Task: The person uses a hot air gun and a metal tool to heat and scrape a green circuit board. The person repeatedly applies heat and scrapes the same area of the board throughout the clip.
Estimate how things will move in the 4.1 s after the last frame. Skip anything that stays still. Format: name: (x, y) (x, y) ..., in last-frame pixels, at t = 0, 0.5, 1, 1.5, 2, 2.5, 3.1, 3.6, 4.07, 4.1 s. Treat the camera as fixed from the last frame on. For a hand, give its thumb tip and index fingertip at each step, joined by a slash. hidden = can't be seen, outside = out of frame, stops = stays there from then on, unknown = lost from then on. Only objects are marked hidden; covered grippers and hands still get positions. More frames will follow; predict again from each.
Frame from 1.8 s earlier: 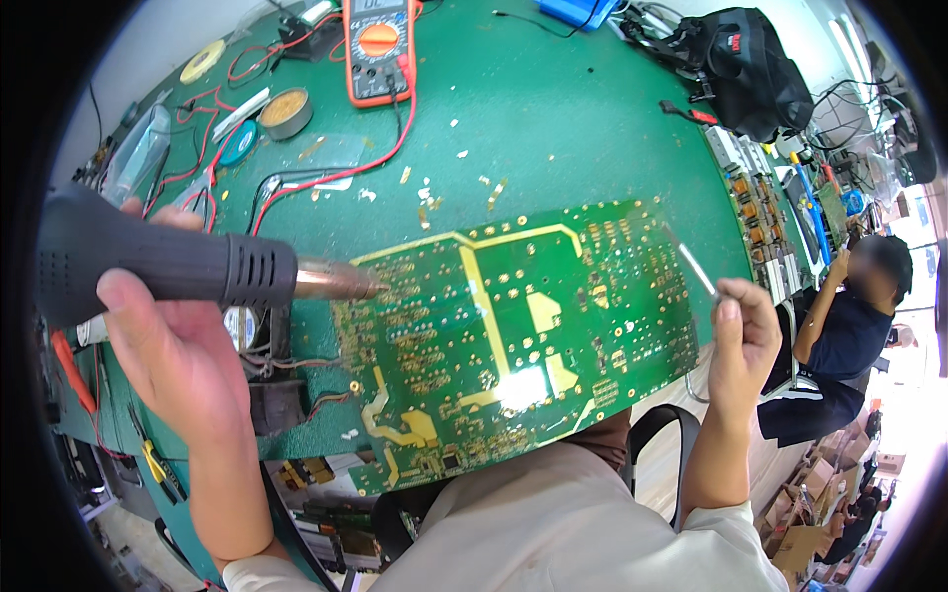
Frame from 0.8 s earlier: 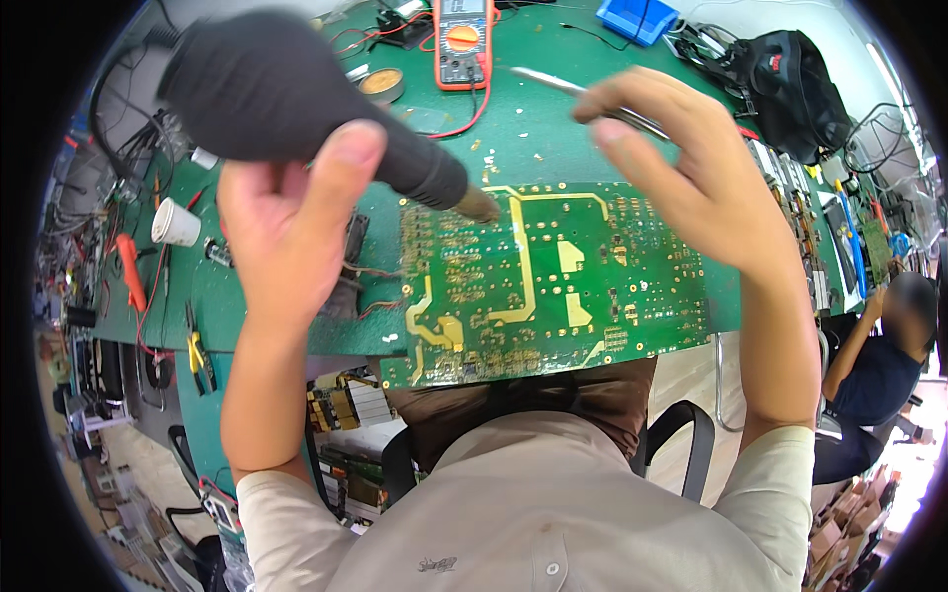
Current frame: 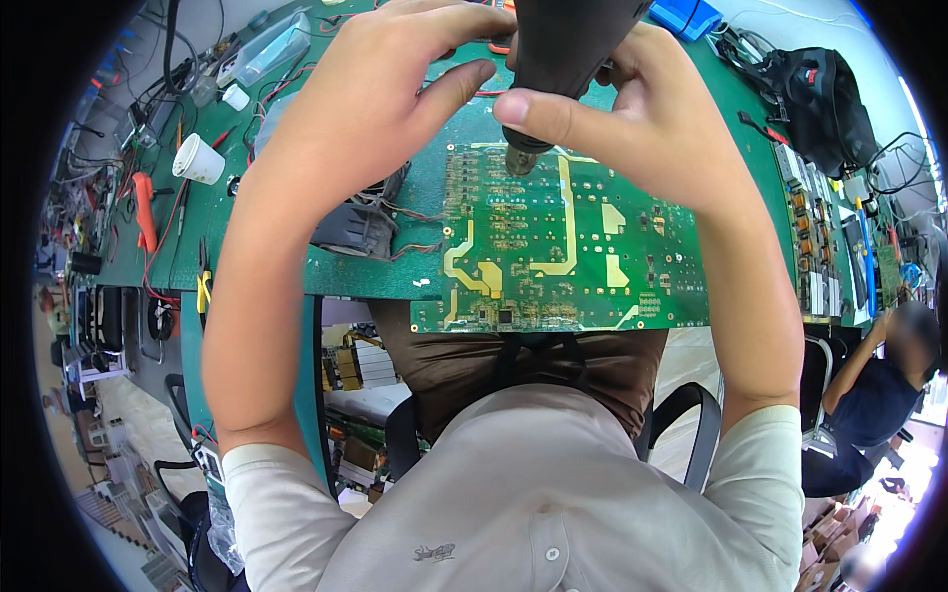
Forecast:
black hot air gun: (560, 52) (635, 48) (631, 57) (624, 91) (614, 99) (610, 106) (610, 105) (610, 105) hidden hidden
slim metal scraping tool: (479, 63) (392, 80) (405, 152) (416, 181) stops
left hand: (487, 83)/(529, 31) (401, 110)/(402, 100) (411, 170)/(414, 162) (400, 189)/(401, 173) stops
right hand: (500, 126)/(516, 80) (582, 72)/(597, 49) (592, 69)/(630, 43) (626, 103)/(632, 65) (624, 108)/(626, 64) (624, 113)/(620, 71) (618, 108)/(620, 70) (617, 110)/(621, 68) unknown

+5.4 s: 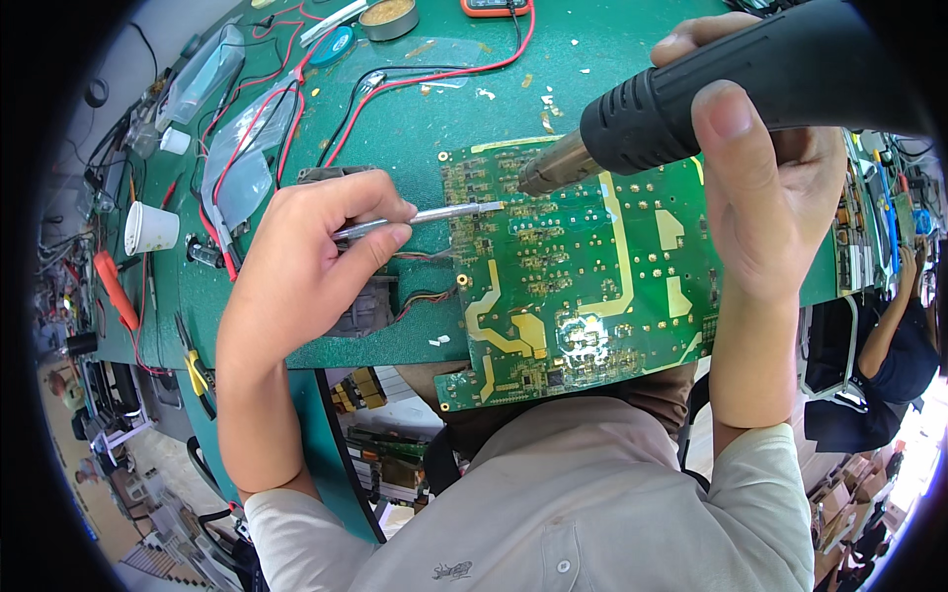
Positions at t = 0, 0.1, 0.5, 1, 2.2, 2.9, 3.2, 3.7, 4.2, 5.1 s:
black hot air gun: (707, 96) (707, 97) (712, 96) (716, 93) (744, 68) (709, 73) (710, 75) (712, 78) (711, 74) (719, 67)
slim metal scraping tool: (416, 219) (417, 220) (423, 229) (428, 230) (438, 247) (473, 266) (477, 274) (479, 278) (481, 271) (494, 261)
left hand: (398, 233)/(394, 217) (400, 237)/(396, 218) (409, 244)/(401, 231) (410, 245)/(405, 231) (420, 270)/(418, 259) (459, 314)/(464, 281) (468, 324)/(475, 286) (466, 326)/(473, 291) (477, 324)/(485, 286) (491, 302)/(492, 280)
right hand: (674, 101)/(695, 31) (686, 106)/(699, 38) (701, 109)/(695, 49) (689, 100)/(691, 42) (697, 79)/(695, 33) (703, 84)/(693, 34) (701, 90)/(694, 35) (695, 85)/(688, 31) (685, 88)/(682, 37) (682, 80)/(683, 33)

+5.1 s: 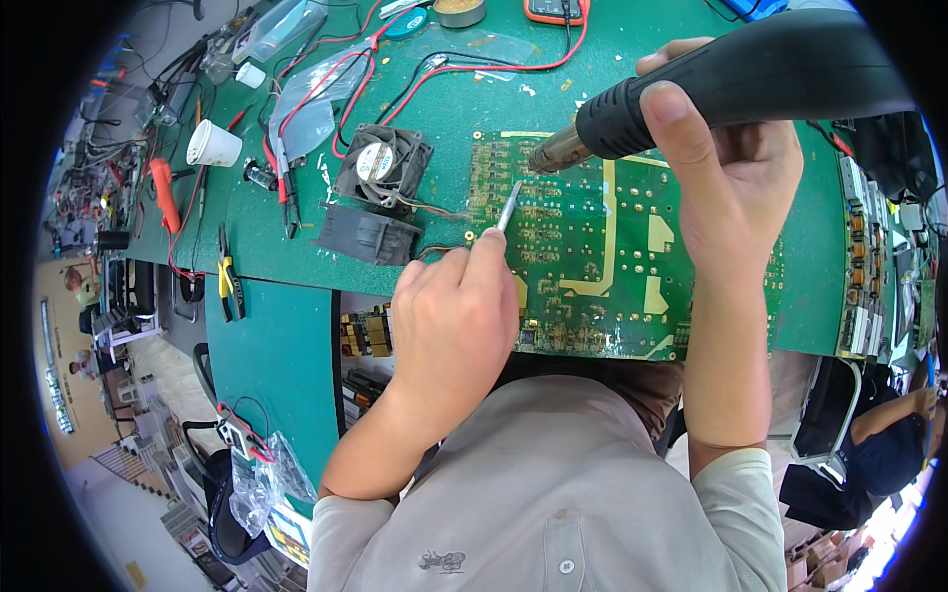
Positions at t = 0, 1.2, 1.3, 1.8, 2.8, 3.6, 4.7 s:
black hot air gun: (699, 89) (709, 80) (710, 79) (705, 80) (713, 79) (568, 10) (342, 56)
slim metal scraping tool: (501, 226) (450, 196) (448, 184) (443, 177) (420, 182) hidden (789, 163)
left hand: (491, 260)/(496, 242) (424, 204)/(433, 187) (420, 186)/(432, 171) (425, 181)/(429, 170) (410, 163)/(396, 150) (490, 8)/outside (219, 47)/(294, 49)
right hand: (655, 95)/(678, 59) (646, 92)/(673, 55) (644, 93)/(671, 53) (645, 90)/(671, 55) (642, 89)/(670, 48) (553, 119)/(548, 19) (793, 189)/(790, 148)

